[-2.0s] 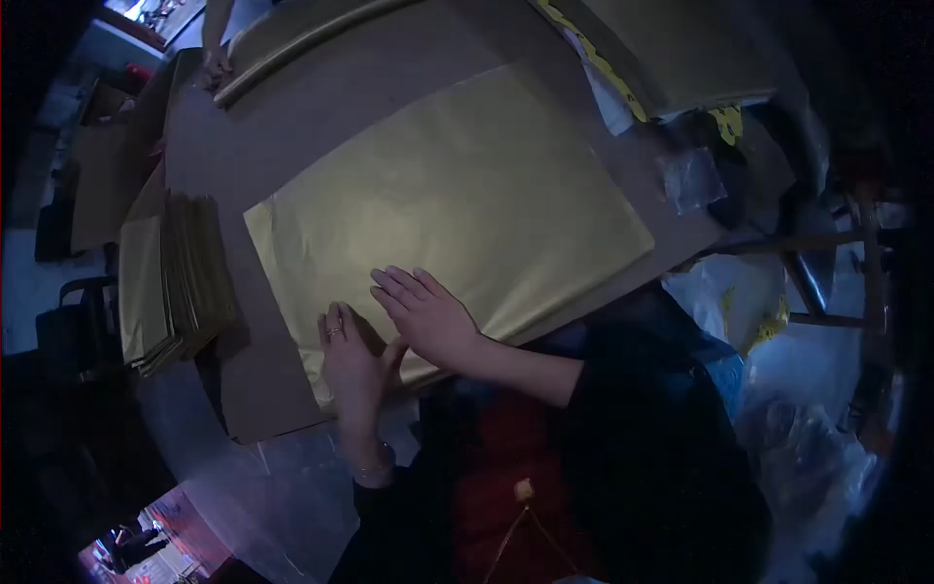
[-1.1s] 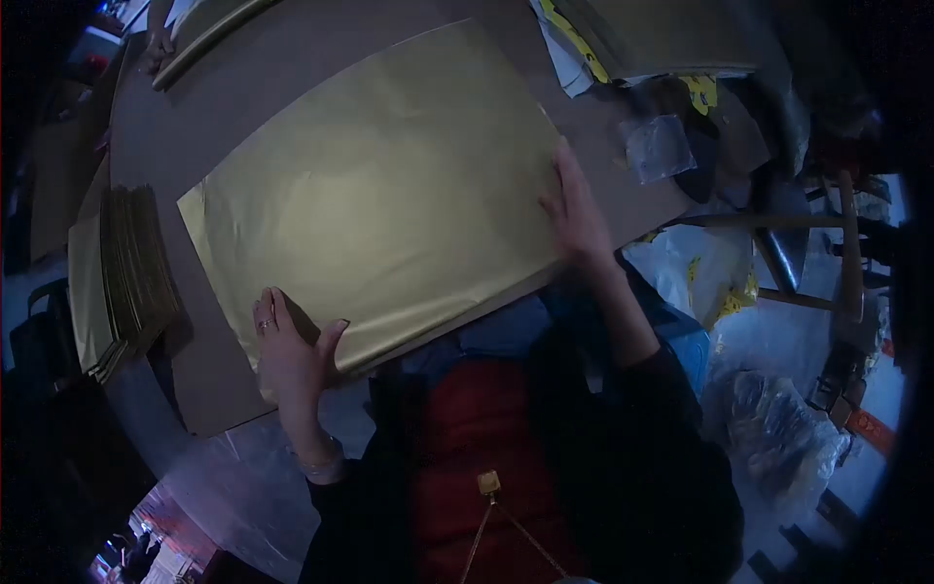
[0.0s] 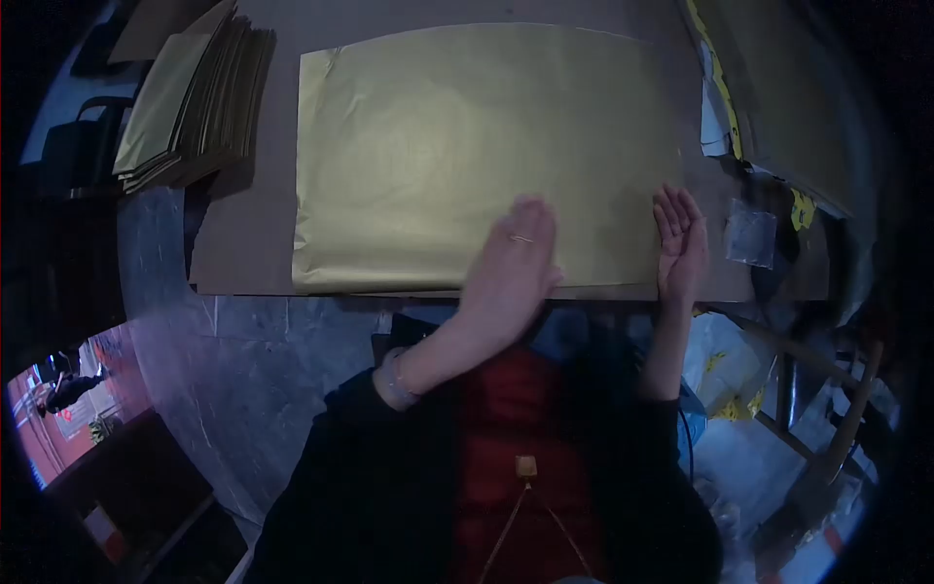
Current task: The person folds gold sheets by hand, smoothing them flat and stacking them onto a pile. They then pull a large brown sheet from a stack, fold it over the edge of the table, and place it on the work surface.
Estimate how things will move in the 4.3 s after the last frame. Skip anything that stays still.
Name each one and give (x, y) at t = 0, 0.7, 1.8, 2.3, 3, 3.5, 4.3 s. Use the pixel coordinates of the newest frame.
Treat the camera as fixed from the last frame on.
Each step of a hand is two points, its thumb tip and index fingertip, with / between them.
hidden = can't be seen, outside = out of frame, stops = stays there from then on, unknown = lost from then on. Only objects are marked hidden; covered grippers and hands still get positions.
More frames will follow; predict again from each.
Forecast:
gold paper sheet: (489, 158) (486, 163) (454, 165) (461, 162) (470, 148) (481, 138) (500, 141)
left hand: (558, 270)/(544, 205) (602, 264)/(554, 208) (325, 274)/(330, 242) (325, 277)/(308, 287) (319, 263)/(299, 283) (319, 258)/(301, 277) (316, 255)/(298, 273)

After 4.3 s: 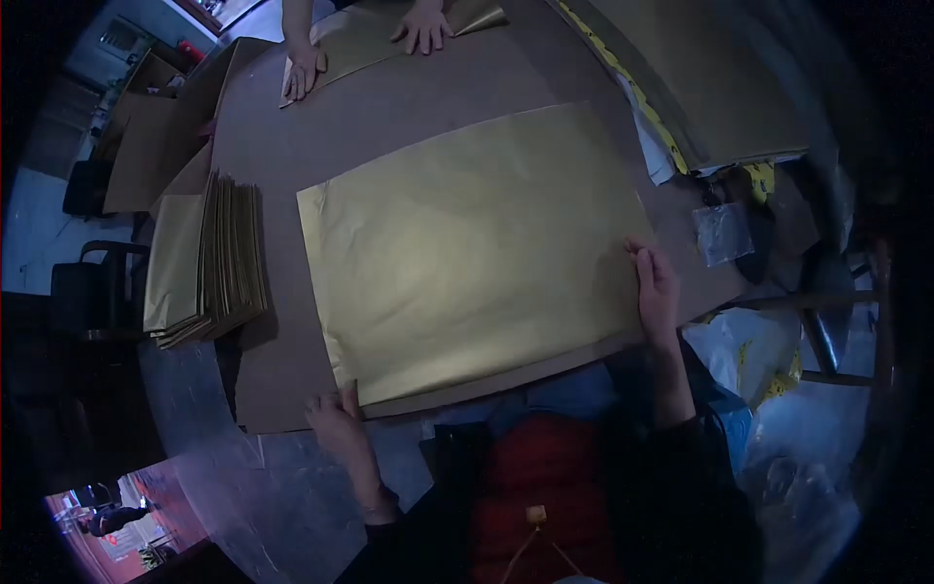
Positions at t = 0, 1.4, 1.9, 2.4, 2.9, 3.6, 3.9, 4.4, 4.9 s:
gold paper sheet: (479, 251) (449, 267) (437, 277) (445, 255) (445, 255) (473, 254) (474, 249) (472, 248) (466, 247)
left hand: (352, 386)/(340, 403) (517, 419)/(480, 370) (392, 425)/(345, 391) (470, 398)/(434, 363) (482, 387)/(458, 355) (479, 385)/(462, 353) (479, 385)/(459, 353) (501, 389)/(482, 354) (502, 391)/(487, 357)
right hand: (643, 254)/(631, 242) (613, 262)/(616, 239) (613, 262)/(615, 240) (616, 268)/(619, 245) (596, 280)/(603, 244) (602, 320)/(601, 277) (648, 294)/(658, 258) (662, 279)/(674, 279) (685, 281)/(666, 269)

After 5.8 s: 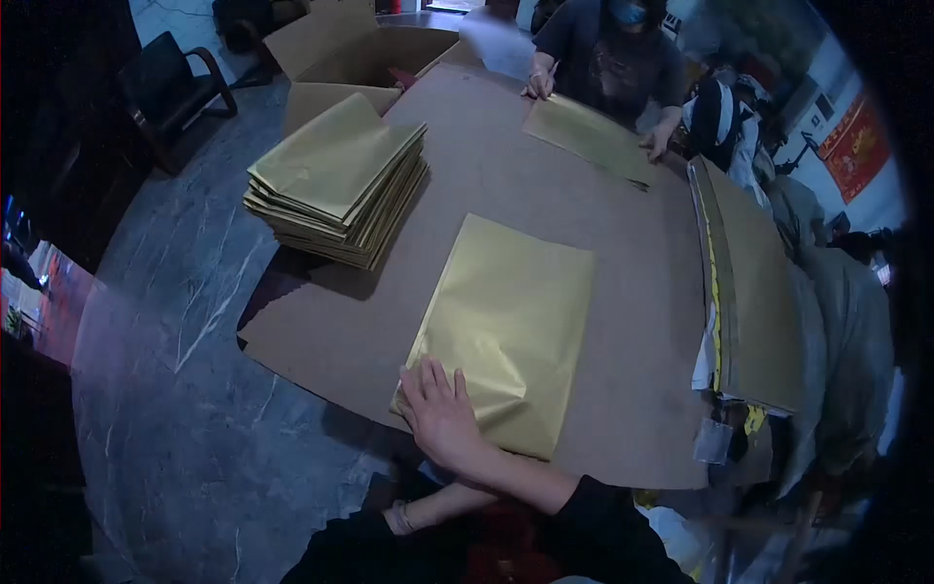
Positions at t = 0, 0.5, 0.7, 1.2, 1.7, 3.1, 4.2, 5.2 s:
gold paper sheet: (508, 333) (497, 333) (497, 334) (485, 345) (481, 342) (502, 337) (514, 334) (509, 337)
left hand: (509, 453)/(530, 439) (521, 487)/(533, 466) (524, 482)/(533, 460) (490, 502)/(503, 488) (430, 463)/(434, 449) (417, 439)/(413, 415) (479, 427)/(472, 398) (501, 442)/(472, 394)
right hand: (410, 407)/(410, 366) (405, 412)/(403, 369) (400, 416)/(402, 371) (399, 418)/(412, 365) (404, 423)/(414, 370) (412, 421)/(414, 372) (470, 393)/(476, 353) (563, 271)/(573, 250)

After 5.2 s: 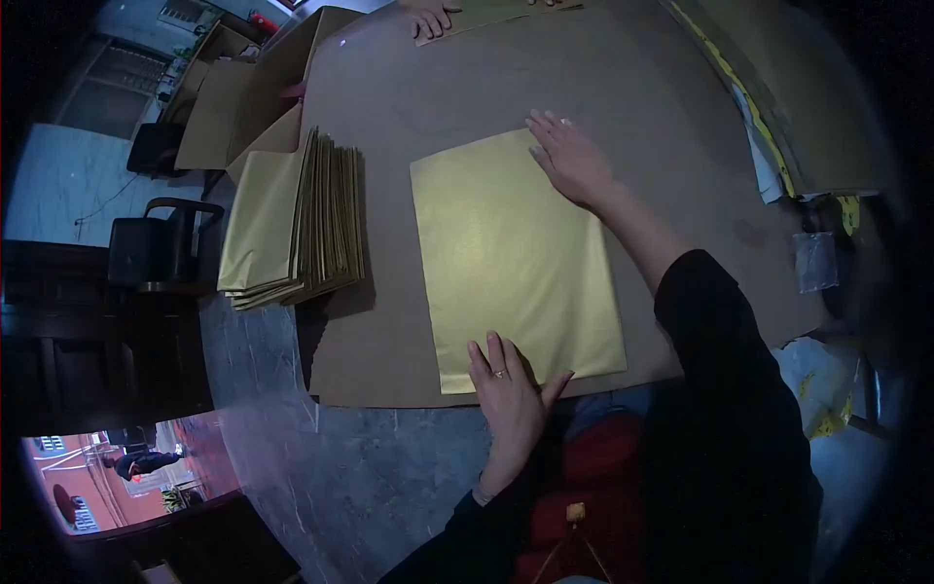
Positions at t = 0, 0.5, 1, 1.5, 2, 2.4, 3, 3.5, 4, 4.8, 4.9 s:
gold paper sheet: (514, 260) (516, 265) (525, 269) (520, 275) (513, 271) (511, 267) (512, 286) (564, 327) (552, 288) (539, 259) (541, 260)
left hand: (563, 372)/(504, 340) (561, 372)/(504, 340) (565, 368)/(506, 337) (553, 366)/(506, 337) (463, 379)/(422, 373) (465, 374)/(432, 382) (435, 380)/(441, 373) (483, 390)/(462, 351) (544, 337)/(560, 308) (466, 305)/(443, 293) (468, 305)/(448, 294)
right hand: (535, 152)/(533, 121) (571, 276)/(570, 232) (626, 396)/(619, 352) (584, 427)/(579, 379) (619, 413)/(613, 368) (627, 401)/(615, 368) (619, 328)/(584, 296) (667, 361)/(639, 336) (657, 318)/(643, 305) (627, 234)/(641, 247) (627, 234)/(642, 248)

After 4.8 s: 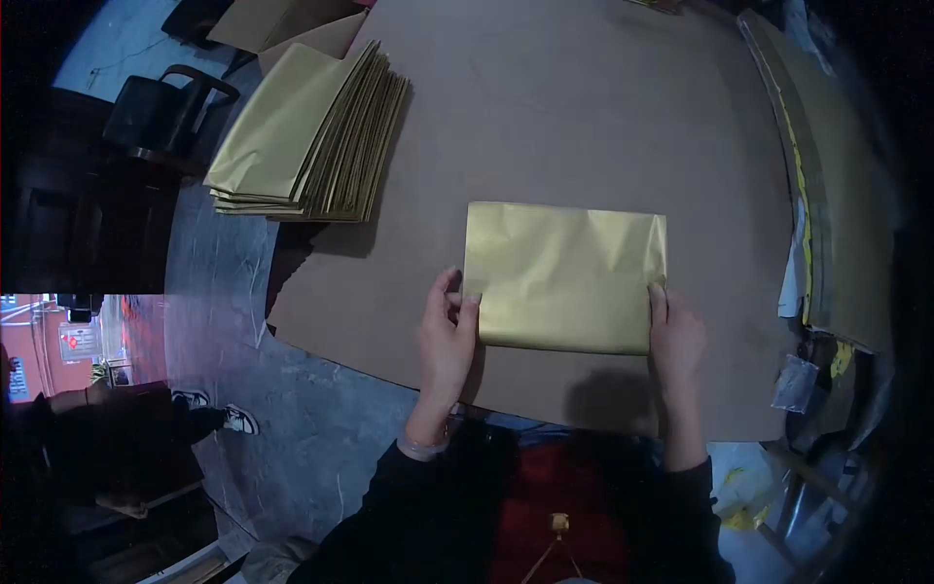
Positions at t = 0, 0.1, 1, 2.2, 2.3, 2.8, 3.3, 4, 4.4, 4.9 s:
gold paper sheet: (565, 277) (565, 278) (573, 270) (571, 274) (571, 276) (581, 277) (603, 283) (566, 280) (562, 275) (550, 272)
left hand: (474, 295)/(452, 272) (476, 295)/(456, 274) (494, 291)/(475, 265) (559, 296)/(543, 251) (559, 296)/(543, 251) (557, 292)/(542, 249) (562, 301)/(562, 260) (560, 295)/(540, 252) (562, 295)/(541, 251) (623, 268)/(620, 223)
right hand: (656, 289)/(660, 305) (655, 289)/(660, 306) (648, 286)/(654, 311) (647, 291)/(666, 292) (648, 289)/(669, 285) (639, 288)/(668, 273) (547, 304)/(571, 250) (609, 292)/(616, 248) (632, 244)/(647, 207) (637, 247)/(648, 211)

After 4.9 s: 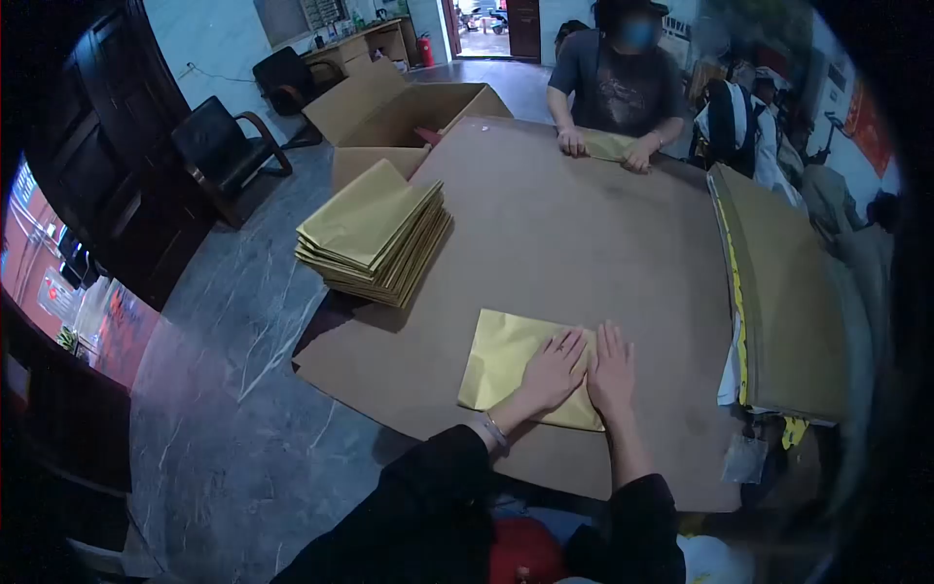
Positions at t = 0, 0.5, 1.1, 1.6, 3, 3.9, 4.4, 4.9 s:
gold paper sheet: (528, 368) (547, 372) (540, 370) (546, 372) (550, 373) (546, 372) stops
left hand: (582, 366)/(582, 335) (515, 346)/(501, 314) (490, 372)/(483, 337) (479, 369)/(475, 336) (523, 426)/(530, 414) stops
right hand: (593, 352)/(604, 328) (594, 353)/(605, 327) (593, 353)/(604, 327) (487, 377)/(493, 346) (612, 427)/(616, 432) (607, 427)/(613, 434) stops

